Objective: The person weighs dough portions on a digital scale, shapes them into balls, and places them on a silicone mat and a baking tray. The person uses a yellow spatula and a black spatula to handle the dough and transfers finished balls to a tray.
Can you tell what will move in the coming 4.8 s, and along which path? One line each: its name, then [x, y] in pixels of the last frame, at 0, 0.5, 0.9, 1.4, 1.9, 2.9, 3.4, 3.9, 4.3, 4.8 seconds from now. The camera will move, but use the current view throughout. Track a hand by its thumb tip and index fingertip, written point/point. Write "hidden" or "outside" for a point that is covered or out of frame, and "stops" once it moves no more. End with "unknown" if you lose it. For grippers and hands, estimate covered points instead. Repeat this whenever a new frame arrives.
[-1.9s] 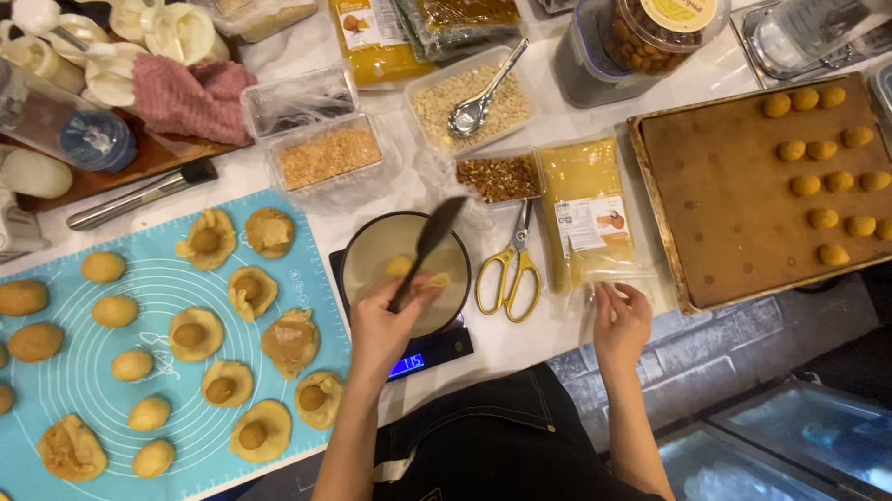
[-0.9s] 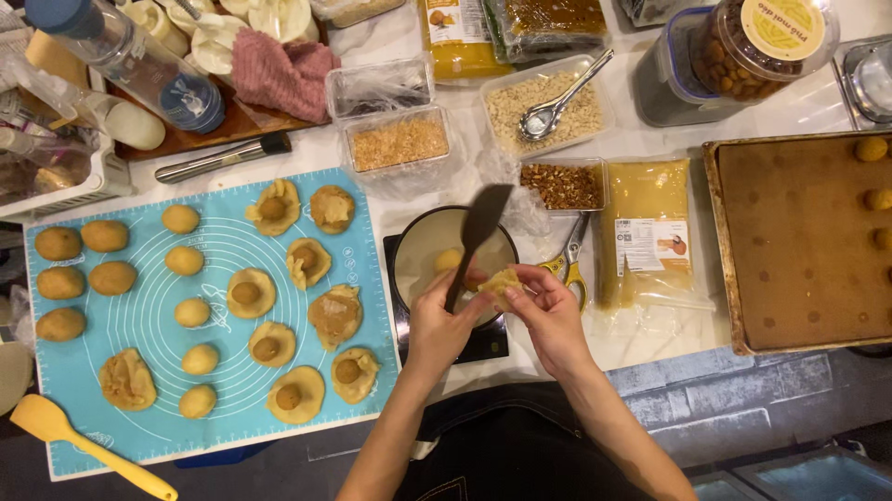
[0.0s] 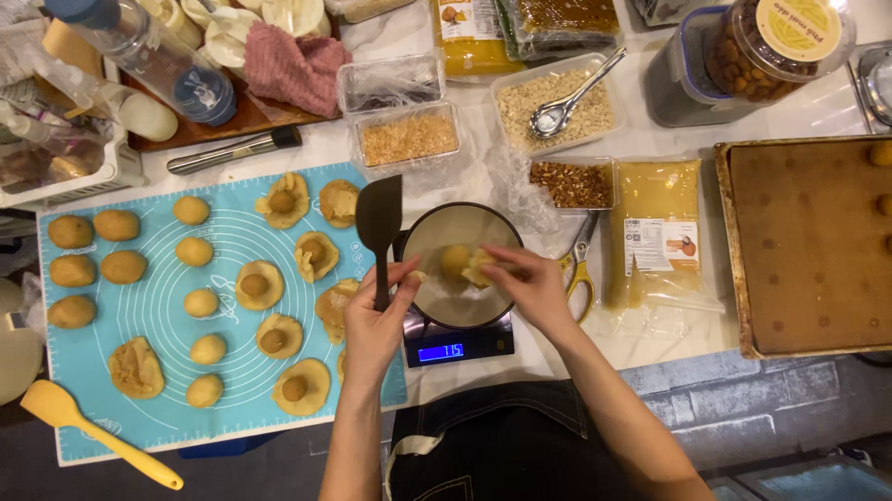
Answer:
black spatula: [379, 227] [547, 254] [519, 227] [434, 223] [463, 232] [434, 221] [466, 239] [171, 323] [61, 419] [91, 405]
piece of yellow paste: [478, 267] [465, 251] [465, 251] [465, 251] [463, 259] [470, 257] [470, 257] [470, 257] [470, 257] hidden
small bit of yellow paste: [415, 277] [509, 296] [647, 308] stops
left hand: [418, 282]/[415, 262] [522, 302]/[507, 272] [524, 291]/[520, 270] [428, 270]/[420, 259] [456, 273]/[450, 257] [479, 276]/[478, 262] [489, 299]/[493, 276] [250, 356]/[249, 339] [113, 459]/[94, 452] [122, 450]/[94, 449]
right hand: [489, 271]/[488, 245] [539, 300]/[522, 280] [653, 313]/[651, 304] [661, 309]/[668, 303] [469, 272]/[469, 250] [510, 266]/[499, 245] [638, 312]/[640, 304] [670, 322]/[681, 315] [557, 308]/[562, 293] [430, 281]/[421, 239]

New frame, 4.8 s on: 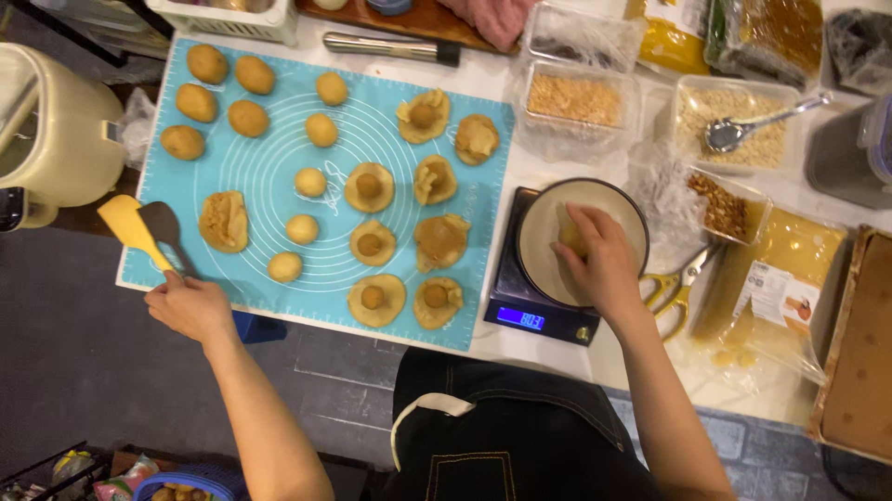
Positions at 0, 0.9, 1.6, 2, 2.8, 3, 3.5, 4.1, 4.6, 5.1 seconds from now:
black spatula: [166, 231] [205, 230] stops
pale yellow dough ball: [571, 234] [438, 320] hidden hidden [274, 152] [264, 152] [277, 144] [277, 144] [303, 178] [301, 168]
orange-brown yolk ball: [607, 261] [607, 261] [607, 261] [607, 261] [607, 261] [607, 261] [607, 261] [607, 261] [622, 259] [547, 246]
left hand: [189, 283]/[166, 271] [402, 285]/[441, 273] [274, 191]/[270, 172] [277, 115]/[244, 72] [240, 90]/[199, 55] [324, 111]/[300, 66] [274, 91]/[232, 47] [292, 105]/[250, 63] [335, 124]/[321, 86] [287, 169]/[272, 129]
right hand: [556, 247]/[570, 204] [429, 358]/[429, 286] [420, 268]/[443, 204] [427, 244]/[451, 192] [481, 228]/[507, 185] [520, 229]/[547, 189] [623, 261]/[653, 234] [652, 271]/[678, 246] [617, 272]/[643, 255] [535, 256]/[556, 231]

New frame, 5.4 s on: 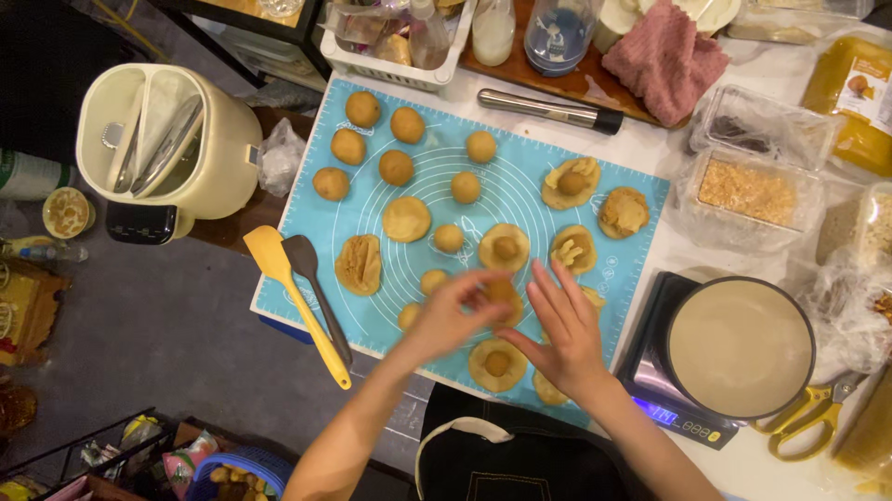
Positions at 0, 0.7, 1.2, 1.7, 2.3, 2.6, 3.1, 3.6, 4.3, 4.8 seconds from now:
orange-brown yolk ball: [499, 291] [451, 240] [423, 209] stops
pale yellow dough ball: [481, 146] [481, 146] [494, 160] [741, 342] [700, 326] stops
orange-brown yolk ball: hidden hidden hidden hidden outside outside outside [746, 339] stops
left hand: [505, 306]/[502, 270] [437, 195]/[427, 165] [514, 182]/[528, 148] [752, 373]/[808, 341] [783, 350]/[809, 313] [713, 314]/[713, 284] [686, 315]/[697, 289] [716, 354]/[712, 342] [722, 352]/[727, 314] [775, 495]/[788, 464]
right hand: [508, 331]/[531, 282] [614, 358]/[660, 330] [702, 415]/[767, 409] [847, 495]/outside outside outside outside [816, 399]/[852, 374] outside outside

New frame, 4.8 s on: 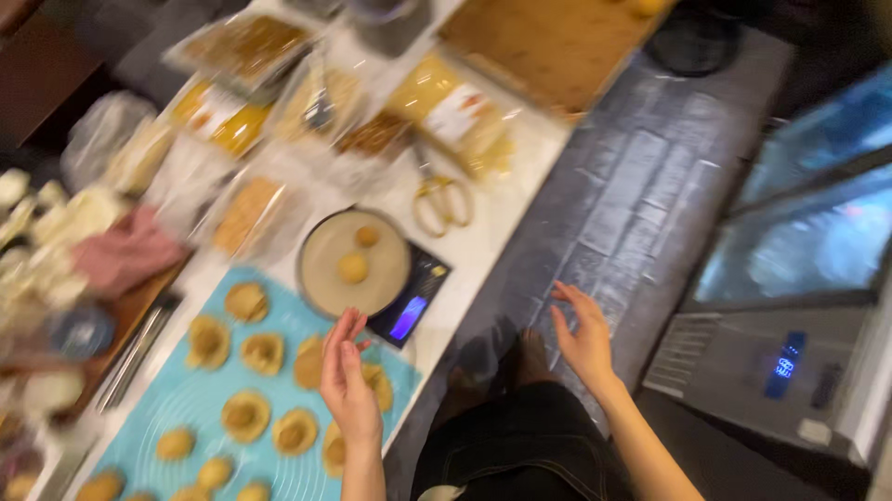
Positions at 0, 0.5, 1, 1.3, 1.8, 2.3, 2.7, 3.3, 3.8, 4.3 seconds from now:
small bit of yellow paste: hidden hidden hidden hidden hidden hidden [402, 299] [384, 266] [347, 278] [347, 278]
left hand: [347, 343]/[350, 315] [512, 247]/[527, 228] [533, 194]/[544, 168] [527, 195]/[535, 179] [518, 206]/[518, 202] [500, 244]/[488, 229] [419, 301]/[392, 295] [381, 280]/[366, 269] [299, 344]/[284, 335] [285, 367]/[269, 360]
right hand: [555, 310]/[559, 284] [615, 263]/[617, 245] [627, 265]/[628, 248] [627, 260]/[626, 244] [721, 175]/[722, 170] [656, 178]/[656, 155] [534, 284]/[521, 266] [467, 260]/[454, 245] [426, 234]/[414, 222] [415, 233]/[401, 222]

